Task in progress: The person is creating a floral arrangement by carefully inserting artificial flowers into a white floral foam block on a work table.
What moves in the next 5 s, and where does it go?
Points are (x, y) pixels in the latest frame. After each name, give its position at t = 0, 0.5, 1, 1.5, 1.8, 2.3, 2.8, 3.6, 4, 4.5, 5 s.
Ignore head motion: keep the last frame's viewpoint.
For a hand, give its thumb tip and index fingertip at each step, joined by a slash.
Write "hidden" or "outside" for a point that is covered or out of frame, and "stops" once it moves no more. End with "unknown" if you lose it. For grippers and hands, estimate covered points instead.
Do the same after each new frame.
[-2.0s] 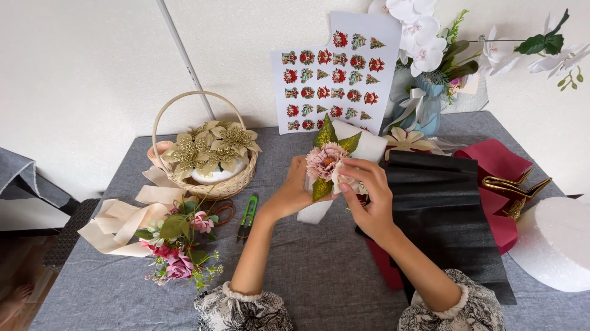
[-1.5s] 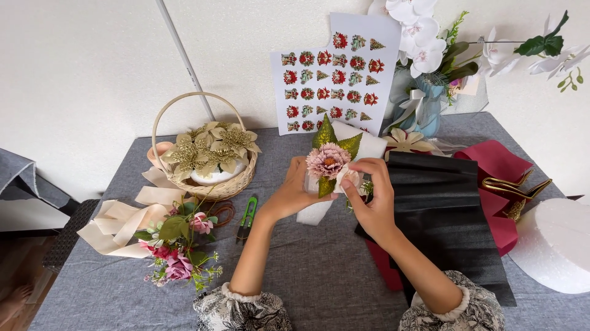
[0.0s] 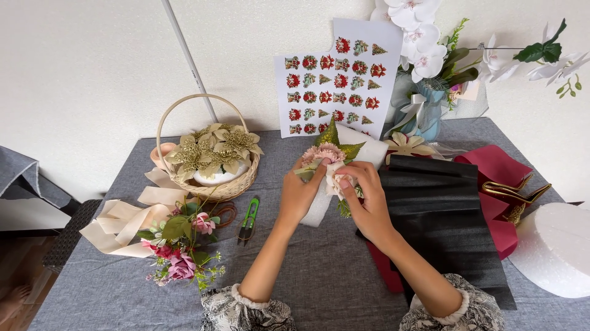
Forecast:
white foam block with flowers and leaves: (324, 179) (325, 180) (321, 184) (313, 161) (330, 171) (325, 177) (323, 176) (319, 175) (321, 176) (335, 184) (334, 180)
left hand: (326, 164)/(315, 156) (318, 169)/(310, 158) (325, 207)/(323, 163) (328, 177)/(291, 144) (347, 190)/(308, 146) (326, 173)/(308, 155) (322, 168)/(307, 153) (307, 175)/(301, 163) (320, 171)/(307, 148) (339, 182)/(325, 168) (332, 177)/(325, 165)
right hand: (344, 180)/(335, 170) (350, 176)/(350, 155) (361, 173)/(349, 158) (348, 180)/(352, 154) (334, 191)/(346, 162) (328, 195)/(341, 162) (327, 193)/(339, 163) (321, 197)/(337, 163) (346, 175)/(343, 158) (351, 179)/(353, 169) (347, 175)/(348, 163)

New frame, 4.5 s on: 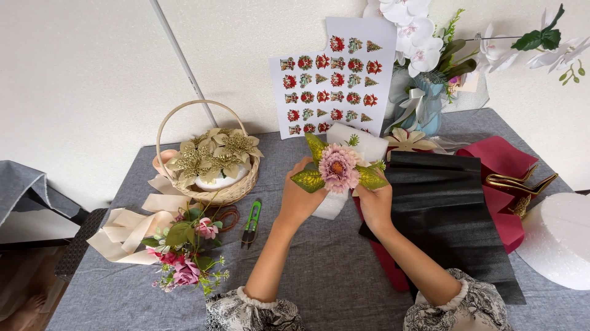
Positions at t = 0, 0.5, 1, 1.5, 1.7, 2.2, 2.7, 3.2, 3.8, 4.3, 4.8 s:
white foam block with flowers and leaves: (335, 182) (334, 178) (331, 183) (331, 182) (325, 177) (324, 174) (322, 176) (322, 178) (323, 180) (324, 182) (323, 185)
left hand: (338, 180)/(324, 167) (331, 176)/(323, 163) (332, 180)/(325, 156) (337, 177)/(329, 160) (331, 169)/(312, 149) (336, 166)/(324, 152) (329, 164)/(320, 149) (323, 169)/(316, 146) (325, 174)/(321, 150) (329, 178)/(323, 157) (327, 184)/(324, 165)
right hand: (351, 176)/(352, 167) (347, 172)/(347, 160) (343, 182)/(340, 167) (347, 179)/(344, 168) (338, 169)/(337, 154) (329, 161)/(327, 146) (331, 166)/(327, 153) (334, 163)/(333, 150) (336, 168)/(333, 158) stops

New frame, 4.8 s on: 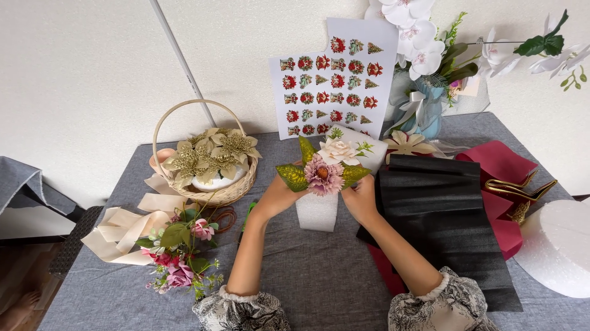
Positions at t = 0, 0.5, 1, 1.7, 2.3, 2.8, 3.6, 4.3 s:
white foam block with flowers and leaves: (320, 188) (318, 189) (318, 189) (319, 188) (320, 176) (317, 183) (311, 162) (309, 153)
left hand: (323, 188)/(321, 168) (322, 190)/(315, 166) (324, 189)/(317, 166) (317, 193)/(314, 166) (305, 190)/(301, 158) (303, 193)/(296, 168) (315, 177)/(291, 148) (310, 180)/(290, 162)
right hand: (337, 169)/(333, 159) (332, 177)/(329, 168) (329, 183)/(335, 166) (344, 185)/(346, 163) (329, 190)/(337, 168) (321, 199)/(329, 177) (313, 190)/(333, 163) (312, 193)/(327, 165)

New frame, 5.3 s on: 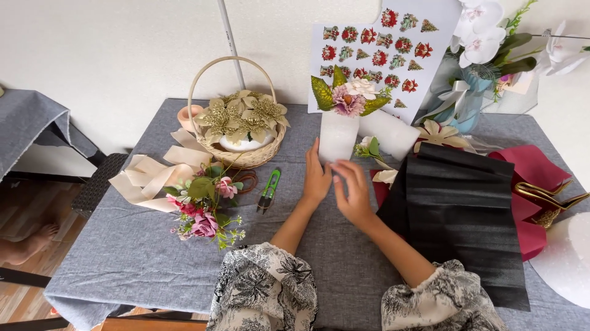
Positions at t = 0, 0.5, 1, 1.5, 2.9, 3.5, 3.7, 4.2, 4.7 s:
pink rose sprig with green leaves: (226, 188) (229, 187) (235, 190) (255, 187) (366, 164) (366, 169) (367, 166) (368, 164) (358, 176)
left hand: (327, 165)/(316, 138) (326, 163)/(318, 139) (326, 161)/(317, 138) (325, 162)/(316, 139) (326, 169)/(315, 140) (356, 186)/(360, 166) (362, 188)/(362, 163) (328, 164)/(341, 155) (331, 161)/(338, 150)
right hand: (335, 175)/(331, 163) (234, 195)/(239, 176) (260, 177)/(260, 174) (279, 164)/(267, 162) (358, 166)/(368, 158) (350, 166)/(364, 155) (347, 173)/(365, 156) (355, 172)/(364, 161) (354, 185)/(355, 167)

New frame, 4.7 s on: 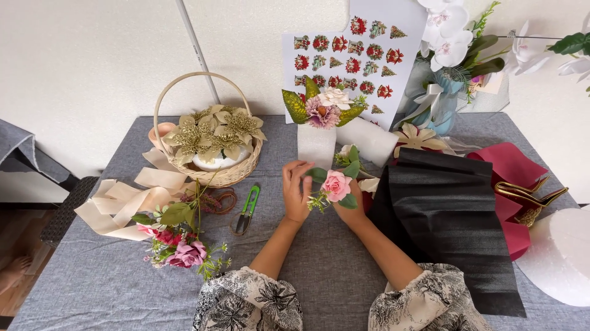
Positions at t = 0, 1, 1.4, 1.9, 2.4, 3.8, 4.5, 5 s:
pink rose sprig with green leaves: (336, 187) (330, 185) (327, 186) (329, 187) (327, 193) (336, 172) (328, 179) (323, 182)
left hand: (306, 175)/(313, 162) (311, 171)/(316, 181) (319, 173)/(316, 182) (309, 171)/(314, 178) (317, 174)/(313, 187) (309, 171)/(313, 165) (316, 174)/(319, 173) (308, 172)/(314, 174)
right hand: (333, 196)/(332, 178) (329, 192)/(331, 179) (326, 193)/(330, 182) (325, 197)/(332, 188) (318, 204)/(324, 189) (335, 178)/(330, 165) (328, 180)/(329, 181) (324, 185)/(322, 183)

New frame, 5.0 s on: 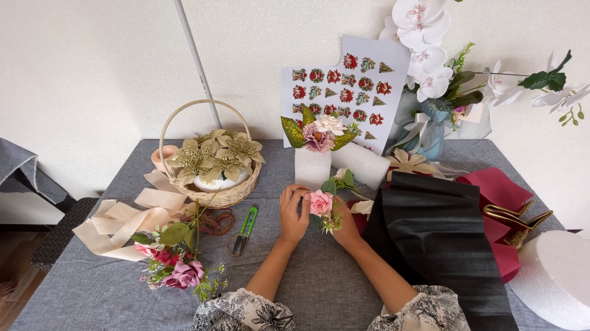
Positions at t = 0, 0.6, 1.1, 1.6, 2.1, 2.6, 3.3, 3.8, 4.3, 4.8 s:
pink rose sprig with green leaves: (321, 203) (323, 208) (320, 207) (321, 208) (320, 208) (318, 211) (317, 209) (319, 205) (332, 194) (332, 200)
left hand: (307, 193)/(312, 196) (314, 195)/(311, 201) (309, 193)/(315, 190) (318, 197)/(315, 200) (310, 193)/(311, 200) (307, 191)/(314, 196) (296, 185)/(298, 182) (311, 191)/(314, 190) (319, 195)/(317, 196) (324, 204)/(321, 195)
right hand: (322, 207)/(320, 204) (326, 208)/(319, 200) (324, 207)/(318, 199) (324, 209)/(317, 202) (324, 208)/(317, 203) (320, 209)/(314, 207) (320, 211)/(316, 209) (323, 210)/(319, 210) (332, 199)/(329, 187) (321, 206)/(316, 201)

